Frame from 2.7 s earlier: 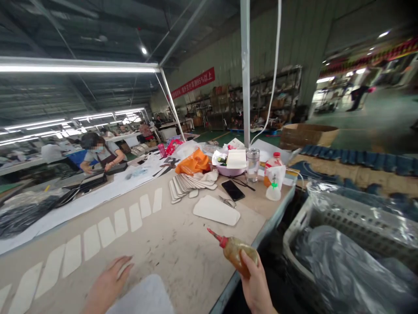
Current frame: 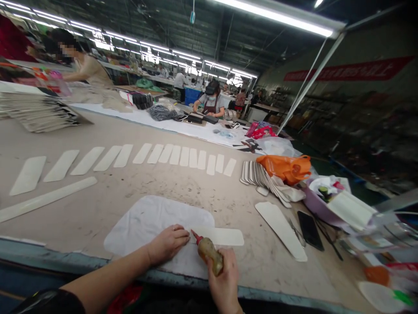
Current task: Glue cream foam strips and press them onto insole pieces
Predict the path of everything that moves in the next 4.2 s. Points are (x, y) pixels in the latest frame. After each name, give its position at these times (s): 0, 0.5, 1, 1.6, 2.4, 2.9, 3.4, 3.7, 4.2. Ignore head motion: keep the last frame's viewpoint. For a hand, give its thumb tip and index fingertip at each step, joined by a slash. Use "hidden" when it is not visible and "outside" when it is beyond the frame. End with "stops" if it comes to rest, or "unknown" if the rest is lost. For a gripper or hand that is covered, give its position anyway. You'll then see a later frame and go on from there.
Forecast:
glue squeeze bottle with red nozzle: (210, 253) (247, 260) (250, 261) (212, 261) (250, 270) (235, 270) (228, 262) (260, 267) (266, 271)
long cream foam strip: (216, 236) (220, 237) (222, 239) (221, 238) (226, 240) (226, 240) (229, 239) stops
right hand: (212, 258)/(215, 253) (247, 262)/(253, 261) (249, 264)/(258, 262) (214, 265)/(219, 259) (250, 274)/(257, 271) (240, 280)/(242, 271) (234, 271)/(235, 262) (261, 271)/(267, 268) (266, 272)/(274, 272)

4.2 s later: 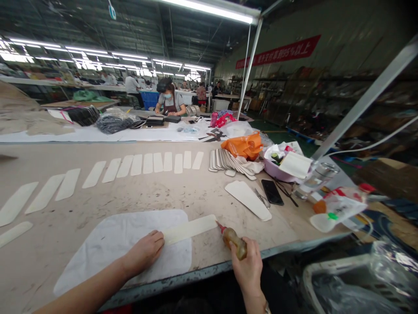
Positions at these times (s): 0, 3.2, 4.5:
glue squeeze bottle with red nozzle: (233, 242) (242, 240) (265, 245)
long cream foam strip: (188, 229) (97, 197) (97, 197)
long cream foam strip: hidden (252, 197) (262, 199)
right hand: (233, 243)/(240, 239) (247, 242)/(249, 236) (276, 249)/(271, 243)

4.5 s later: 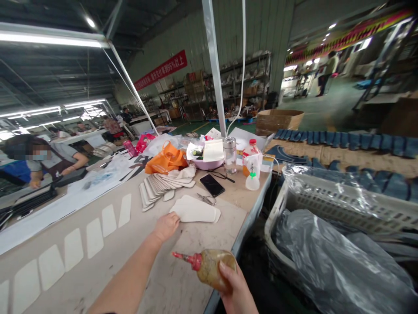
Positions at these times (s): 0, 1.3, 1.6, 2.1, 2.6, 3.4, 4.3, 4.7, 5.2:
glue squeeze bottle with red nozzle: (214, 269) outside outside outside outside outside outside outside outside
long cream foam strip: (194, 212) outside outside outside outside outside outside outside outside
left hand: (178, 220)/(178, 222) outside outside outside outside outside outside outside outside
right hand: (223, 265)/(220, 256) outside/(182, 312) outside outside outside outside outside/(172, 307) outside outside

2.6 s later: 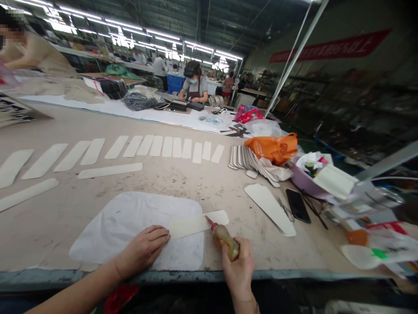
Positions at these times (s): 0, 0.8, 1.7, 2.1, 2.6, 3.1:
glue squeeze bottle with red nozzle: (226, 241) (197, 248) (240, 244) (199, 255) (221, 250) (237, 249)
right hand: (226, 244)/(232, 241) (200, 253)/(205, 247) (239, 247)/(247, 245) (204, 259)/(207, 255) (222, 254)/(228, 250) (235, 252)/(244, 249)

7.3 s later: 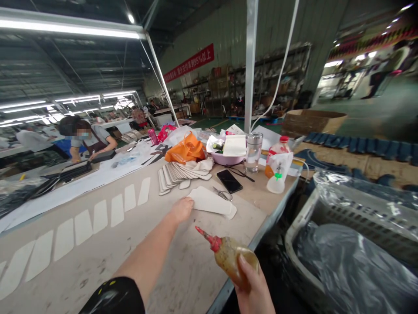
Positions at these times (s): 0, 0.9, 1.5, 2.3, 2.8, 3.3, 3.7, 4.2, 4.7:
glue squeeze bottle with red nozzle: (234, 260) (201, 294) outside outside (163, 313) outside outside (176, 308) outside
long cream foam strip: (191, 230) (136, 310) outside outside outside outside stops
right hand: (242, 257)/(240, 249) (203, 300)/(213, 272) outside outside outside/(168, 307) outside outside (175, 313)/(181, 298) outside

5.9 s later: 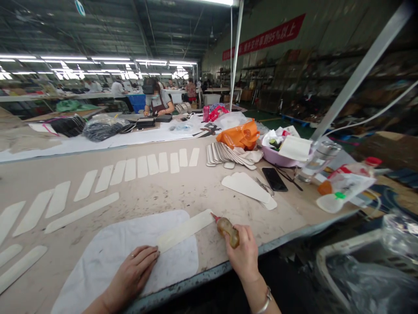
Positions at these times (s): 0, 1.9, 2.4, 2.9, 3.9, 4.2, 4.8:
glue squeeze bottle with red nozzle: (227, 230) hidden hidden (271, 243) (283, 241) (279, 242) (214, 254)
long cream foam strip: (185, 230) outside outside hidden hidden hidden outside
long cream foam strip: (247, 188) (247, 188) (247, 188) (247, 188) (253, 186) (228, 200) (183, 240)
left hand: (152, 263)/(160, 254) outside outside unknown

